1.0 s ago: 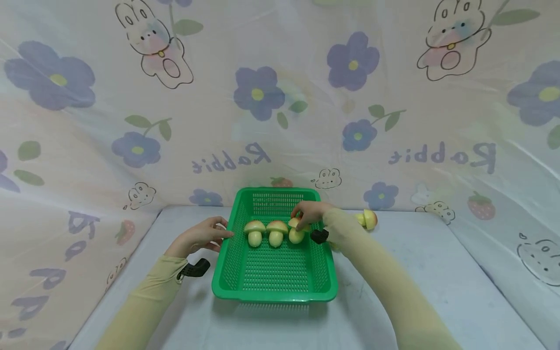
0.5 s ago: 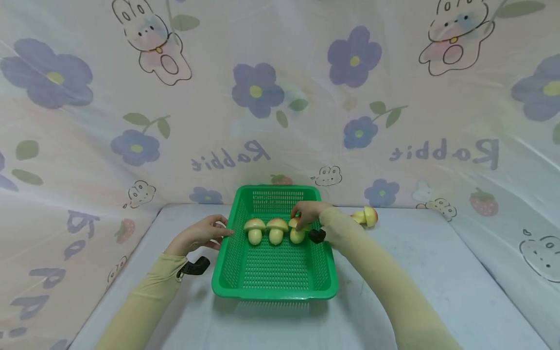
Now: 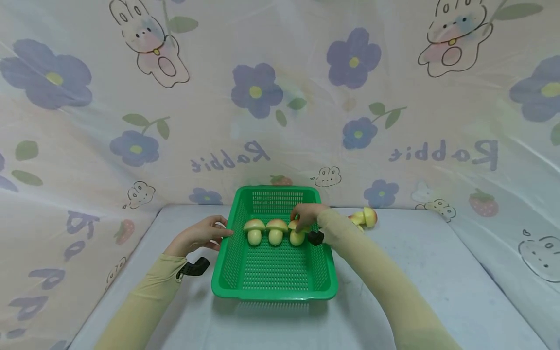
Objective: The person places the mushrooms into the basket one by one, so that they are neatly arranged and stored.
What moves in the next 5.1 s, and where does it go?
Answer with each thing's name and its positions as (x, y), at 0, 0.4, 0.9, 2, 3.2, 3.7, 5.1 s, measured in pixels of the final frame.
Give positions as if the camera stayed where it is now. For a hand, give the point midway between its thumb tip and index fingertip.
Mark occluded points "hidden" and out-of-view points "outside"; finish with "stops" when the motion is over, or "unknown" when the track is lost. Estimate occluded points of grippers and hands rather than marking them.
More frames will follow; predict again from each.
right hand: (296, 228) (296, 228) (296, 223) (322, 193) (383, 201) (383, 208) (373, 212)

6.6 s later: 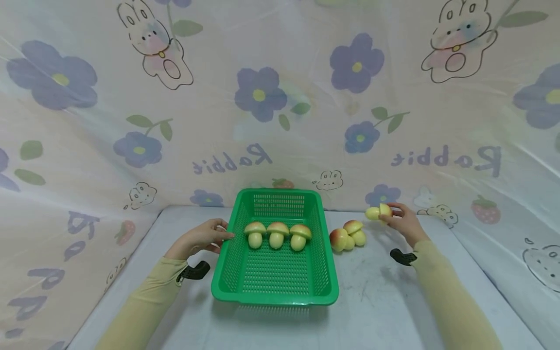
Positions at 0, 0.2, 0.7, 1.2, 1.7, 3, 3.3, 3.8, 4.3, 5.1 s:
yellow toy mushroom with reddish cap: (380, 212) (378, 209) (365, 206) (340, 207) (313, 213) (262, 247) (257, 249) (253, 256) (251, 260) (250, 260)
right hand: (387, 210) (386, 207) (373, 204) (347, 205) (319, 211) (264, 243) (259, 245) (254, 249) (253, 253) (250, 253)

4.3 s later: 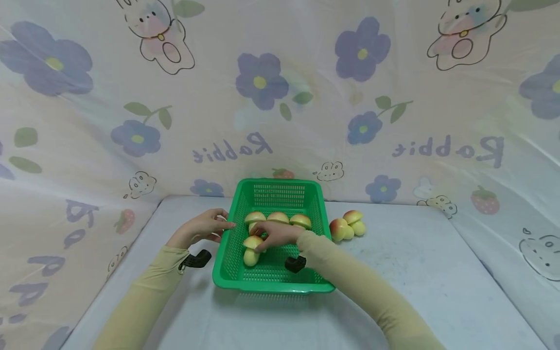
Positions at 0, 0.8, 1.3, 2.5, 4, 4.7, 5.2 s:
right hand: (254, 243) (251, 243) (252, 243) (266, 214) (363, 198) (368, 209) (360, 211)

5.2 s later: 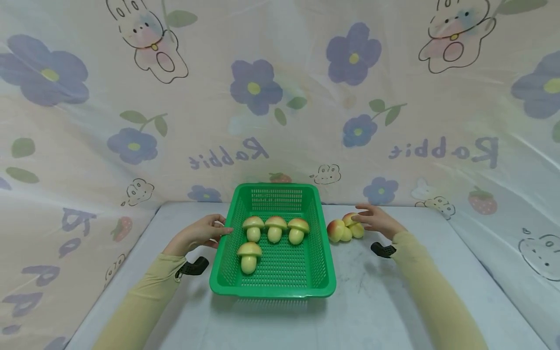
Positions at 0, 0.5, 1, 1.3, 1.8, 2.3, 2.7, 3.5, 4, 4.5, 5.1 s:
yellow toy mushroom with reddish cap: (353, 225) (354, 225) (360, 228) (366, 230) (372, 229) (371, 218) (363, 213) (321, 217) (297, 226) (281, 232) (275, 246)
right hand: (357, 214) (353, 218) (359, 221) (366, 223) (372, 221) (372, 214) (362, 210) (319, 214) (294, 222) (280, 228) (273, 240)

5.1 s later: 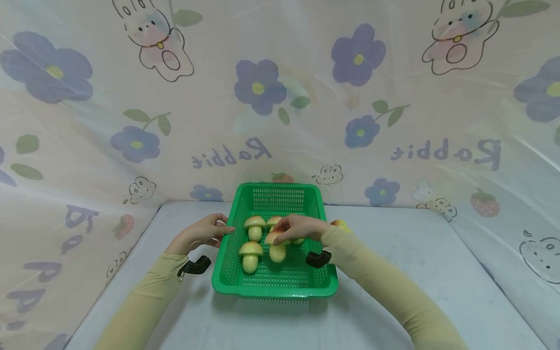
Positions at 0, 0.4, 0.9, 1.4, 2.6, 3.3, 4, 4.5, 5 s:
right hand: (275, 239) (273, 248) (274, 251) (273, 245) (316, 207) (356, 209) (352, 223) (346, 230) (341, 230)

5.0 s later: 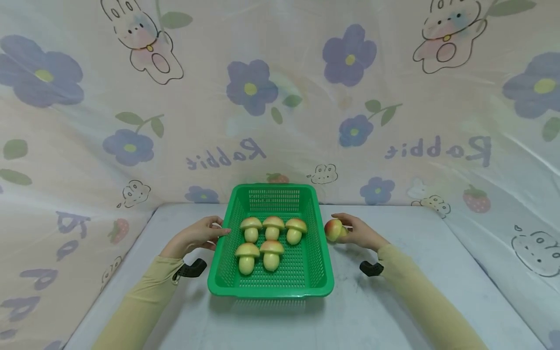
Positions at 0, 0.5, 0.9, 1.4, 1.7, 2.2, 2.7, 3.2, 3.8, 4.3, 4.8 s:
yellow toy mushroom with reddish cap: (335, 230) (335, 231) (337, 232) (348, 229) (354, 226) (356, 223) (349, 224) (325, 227) (305, 232) (295, 237) (293, 241)
right hand: (337, 229) (335, 230) (337, 233) (347, 231) (354, 226) (356, 223) (348, 223) (324, 225) (303, 232) (294, 237) (295, 239)

